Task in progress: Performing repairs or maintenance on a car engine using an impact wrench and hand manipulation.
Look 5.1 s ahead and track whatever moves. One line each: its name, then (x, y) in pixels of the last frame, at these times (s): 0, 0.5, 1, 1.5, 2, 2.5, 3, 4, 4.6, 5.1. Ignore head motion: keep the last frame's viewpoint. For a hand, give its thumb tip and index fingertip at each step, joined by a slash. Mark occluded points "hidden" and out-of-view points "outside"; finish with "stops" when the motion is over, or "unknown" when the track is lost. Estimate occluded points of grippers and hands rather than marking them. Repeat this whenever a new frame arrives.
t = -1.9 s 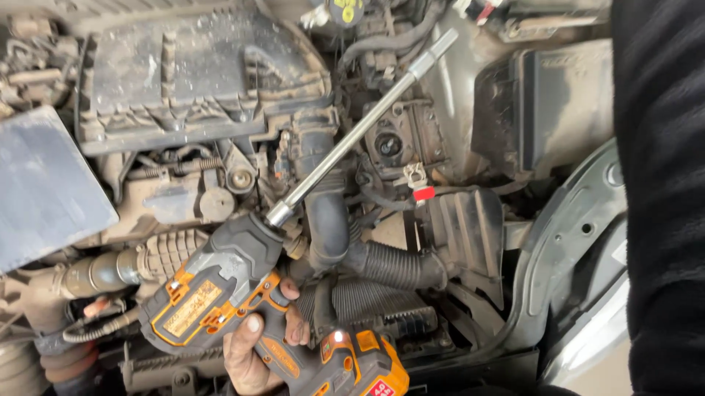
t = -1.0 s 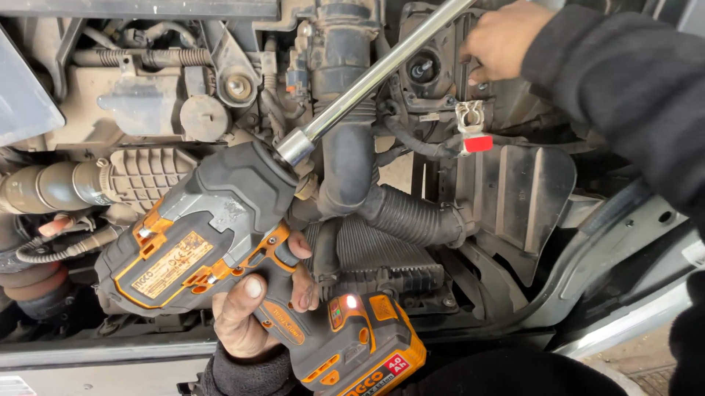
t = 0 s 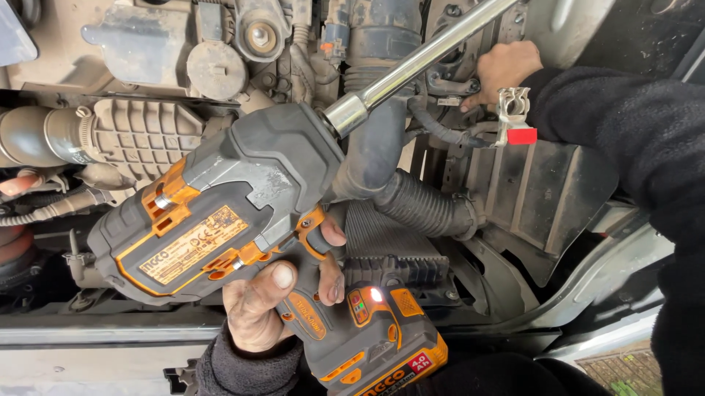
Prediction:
orange and grey cordless impact wrench with extension bar: (268, 215) (268, 218) (266, 219) (270, 222) (273, 220) (265, 224) (265, 220) (270, 220) (288, 233) (138, 278)
left hand: (282, 270)/(311, 216) (285, 272)/(321, 225) (284, 274)/(320, 227) (287, 277)/(310, 217) (289, 277)/(319, 219) (285, 280)/(308, 215) (281, 276)/(317, 226) (286, 277)/(316, 213) (303, 289)/(325, 219) (166, 310)/(201, 229)
right hand: (464, 116)/(501, 85) (462, 120)/(492, 89) (463, 120)/(493, 87) (463, 121)/(494, 85) (462, 121)/(494, 85) (462, 122)/(494, 85) (459, 113)/(457, 83) (455, 111)/(448, 104) (459, 116)/(464, 81) (450, 115)/(461, 85)

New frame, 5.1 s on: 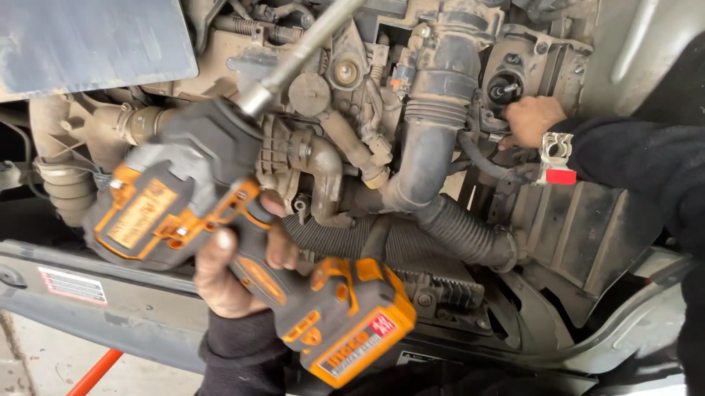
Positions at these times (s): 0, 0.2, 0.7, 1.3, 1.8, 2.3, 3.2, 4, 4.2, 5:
orange and grey cordless impact wrench with extension bar: (215, 207) (175, 168) (179, 147) (206, 141) (206, 162) (230, 140) stops
left hand: (226, 237)/(260, 194) (183, 196)/(217, 162) (181, 161)/(212, 136) (202, 136)/(235, 146) (227, 170)/(221, 200) (499, 154)/(500, 150) (488, 167)/(486, 151) (483, 162)/(480, 151) (485, 162)/(482, 155) (484, 152)/(485, 152)
right hand: (501, 154)/(517, 127) (500, 149)/(515, 123) (498, 148)/(513, 123) (505, 150)/(520, 122) (554, 131)/(545, 108) (581, 124)/(593, 108) (555, 165)/(553, 157) (516, 160)/(532, 153) (518, 159)/(530, 152) (515, 155)/(531, 146)

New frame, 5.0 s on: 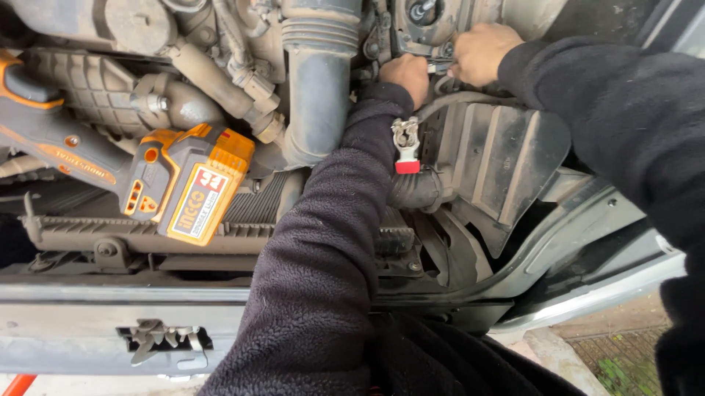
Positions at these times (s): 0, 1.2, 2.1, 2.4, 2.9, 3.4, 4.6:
left hand: (420, 78)/(421, 78) (433, 69)/(425, 72) (420, 71)/(418, 76) (417, 72)/(417, 78) (417, 84)/(422, 80) (420, 90)/(422, 83) (433, 72)/(420, 75)
right hand: (451, 77)/(467, 64) (447, 79)/(455, 51) (441, 89)/(453, 57) (447, 79)/(435, 46) (445, 73)/(433, 45) (451, 79)/(433, 44) (449, 73)/(435, 54)

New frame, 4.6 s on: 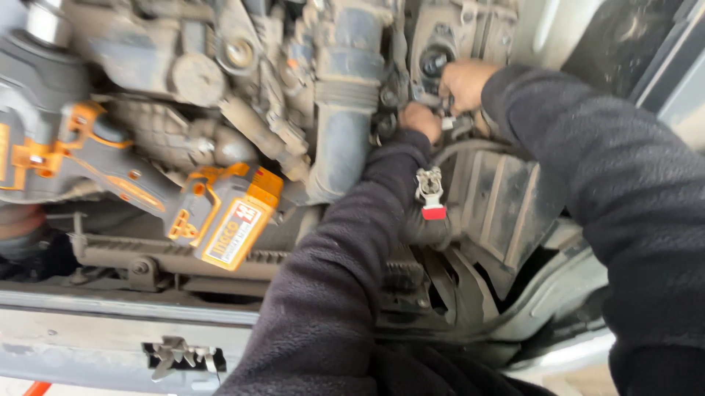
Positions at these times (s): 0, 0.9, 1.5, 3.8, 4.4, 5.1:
left hand: (441, 111)/(429, 113) (454, 114)/(432, 118) (428, 130)/(422, 134) (410, 183)/(410, 161) (405, 217)/(414, 176) (416, 217)/(422, 177)
right hand: (456, 112)/(443, 95) (459, 109)/(443, 91) (435, 38)/(445, 29) (383, 39)/(386, 37) (533, 172)/(519, 128) (599, 163)/(593, 114)

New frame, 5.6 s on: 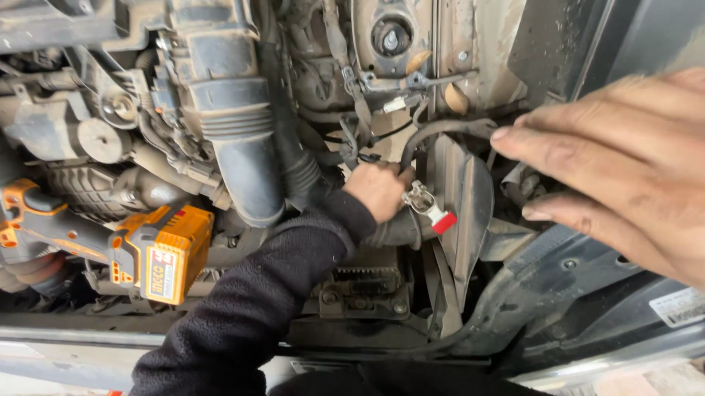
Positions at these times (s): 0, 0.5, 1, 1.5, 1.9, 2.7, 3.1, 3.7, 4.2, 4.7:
left hand: (399, 195)/(403, 174) (397, 208)/(410, 186) (379, 211)/(387, 175) (376, 211)/(394, 166) (373, 210)/(395, 178) (386, 163)/(391, 154) (370, 149)/(368, 133) (337, 109)/(338, 93) (329, 94)/(324, 94) (315, 100)/(308, 99)
right hand: (545, 227)/(500, 140) (540, 217)/(501, 144) (548, 169)/(520, 112) (584, 102)/(558, 75) (595, 88)/(577, 66) (562, 139)/(536, 93) (526, 183)/(508, 107) (555, 188)/(525, 122) (558, 192)/(548, 136) (569, 185)/(566, 147)

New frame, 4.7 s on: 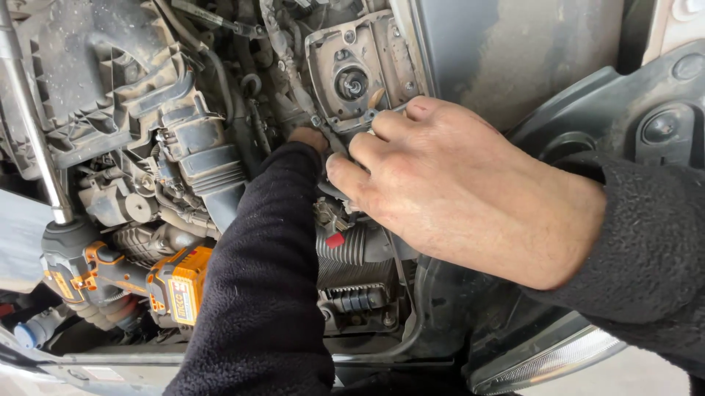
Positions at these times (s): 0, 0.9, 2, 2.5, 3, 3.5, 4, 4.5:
left hand: (320, 143)/(316, 144) (316, 150)/(317, 149) (315, 151)/(308, 152) (319, 149)/(313, 148) (314, 153)/(310, 150) (309, 155)/(308, 144) (313, 128)/(304, 115) (323, 142)/(327, 142)
right hand: (383, 199)/(364, 172) (355, 211)/(350, 168) (375, 198)/(371, 165) (372, 191)/(382, 166) (374, 194)/(373, 147) (374, 210)/(361, 152) (379, 231)/(360, 167) (387, 234)/(372, 168)

